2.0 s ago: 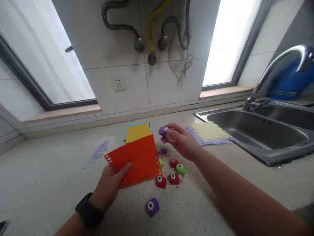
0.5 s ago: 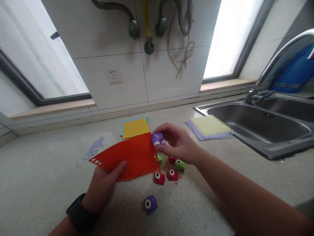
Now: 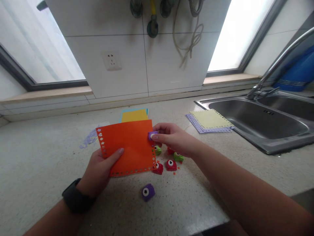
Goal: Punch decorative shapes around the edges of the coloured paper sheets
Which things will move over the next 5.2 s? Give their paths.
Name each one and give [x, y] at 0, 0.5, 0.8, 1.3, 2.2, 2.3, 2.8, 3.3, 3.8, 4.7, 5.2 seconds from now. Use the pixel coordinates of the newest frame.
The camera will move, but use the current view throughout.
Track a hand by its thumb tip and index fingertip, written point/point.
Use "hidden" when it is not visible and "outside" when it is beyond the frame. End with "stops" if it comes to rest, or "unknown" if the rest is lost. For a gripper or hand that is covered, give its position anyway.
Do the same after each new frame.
right hand: [150, 138]/[150, 135] [148, 140]/[148, 141] [148, 138]/[149, 141] [148, 138]/[149, 141] [147, 138]/[148, 142] [147, 139]/[149, 143] [147, 139]/[150, 144] stops

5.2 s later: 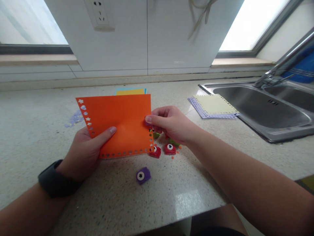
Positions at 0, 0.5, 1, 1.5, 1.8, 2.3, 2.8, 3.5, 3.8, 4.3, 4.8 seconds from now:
purple craft punch: [148, 121] [148, 121] [148, 120] [157, 110] [160, 107] [160, 110] [162, 108] [164, 104] [165, 105] [162, 108] [155, 122]
right hand: [143, 119]/[150, 125] [143, 119]/[150, 125] [143, 119]/[151, 124] [155, 103]/[156, 112] [158, 100]/[157, 109] [156, 101]/[157, 114] [159, 97]/[159, 111] [165, 93]/[163, 103] [163, 93]/[164, 104] [160, 98]/[160, 109] [155, 120]/[157, 124]

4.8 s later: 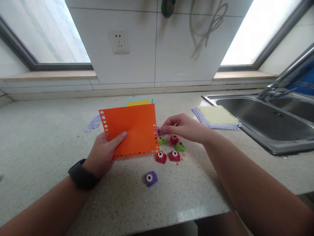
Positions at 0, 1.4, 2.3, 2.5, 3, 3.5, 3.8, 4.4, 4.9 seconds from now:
orange paper sheet: [130, 131] [119, 124] [120, 141] [117, 145] [120, 147] [121, 149] [121, 149] [121, 150] [119, 148]
purple craft punch: [161, 131] [159, 149] stops
green craft punch: [161, 140] [161, 140] [161, 140] [159, 142] [177, 106] [172, 114] [174, 115] [172, 121] [161, 130]
left hand: [128, 133]/[128, 125] [117, 127]/[117, 119] [116, 143]/[117, 135] [113, 149]/[115, 140] [115, 147]/[118, 142] [116, 149]/[117, 146] [115, 149]/[117, 146] [116, 151]/[117, 149] [115, 150]/[116, 146]
right hand: [162, 129]/[163, 133] [167, 124]/[167, 126] [157, 140]/[158, 138] [158, 141]/[160, 138] [168, 117]/[173, 109] [160, 135]/[164, 117] [159, 136]/[164, 118] [156, 141]/[160, 122] [150, 136]/[150, 127]

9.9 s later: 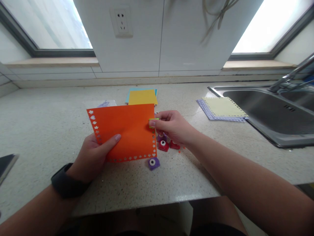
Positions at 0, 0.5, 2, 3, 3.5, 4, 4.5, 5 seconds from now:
orange paper sheet: [125, 132] [125, 132] [125, 133] [128, 132] [131, 136] [134, 123] [121, 117] [121, 115]
green craft punch: [152, 123] [152, 122] [154, 122] [158, 130] [164, 131] stops
left hand: [122, 135]/[123, 128] [122, 135]/[123, 127] [122, 135]/[123, 129] [120, 133]/[122, 126] [123, 136]/[126, 128] [117, 132]/[120, 130] [124, 136]/[127, 136] [123, 134]/[126, 134]
right hand: [148, 122]/[152, 126] [148, 122]/[152, 126] [151, 119]/[156, 123] [156, 128]/[165, 131] [153, 118]/[155, 123] [160, 109]/[161, 115] [149, 120]/[149, 120] [161, 123]/[163, 128]

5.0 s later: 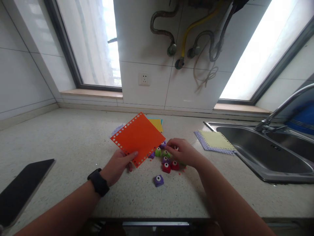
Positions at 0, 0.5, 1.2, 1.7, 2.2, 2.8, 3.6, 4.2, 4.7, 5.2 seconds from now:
orange paper sheet: [138, 138] [139, 139] [140, 141] [138, 144] [131, 148] [131, 153] [142, 148] [147, 150] stops
red craft punch: [166, 167] [166, 166] [185, 156] [184, 161] [178, 172] [174, 173] [171, 164] [169, 167] stops
left hand: [139, 153]/[139, 153] [140, 154]/[140, 156] [141, 156]/[140, 158] [139, 159]/[137, 163] [138, 158]/[136, 157] [139, 160]/[137, 161] [141, 163]/[142, 155] [144, 166]/[146, 163] [145, 166]/[147, 160] [145, 167]/[148, 159]
right hand: [166, 147]/[167, 151] [166, 171]/[167, 166] [183, 158]/[188, 155] [183, 168]/[188, 159] [173, 181]/[186, 167] [169, 180]/[181, 167] [172, 166]/[170, 163] [170, 165]/[167, 167] [168, 163]/[166, 166] [168, 163]/[166, 166]

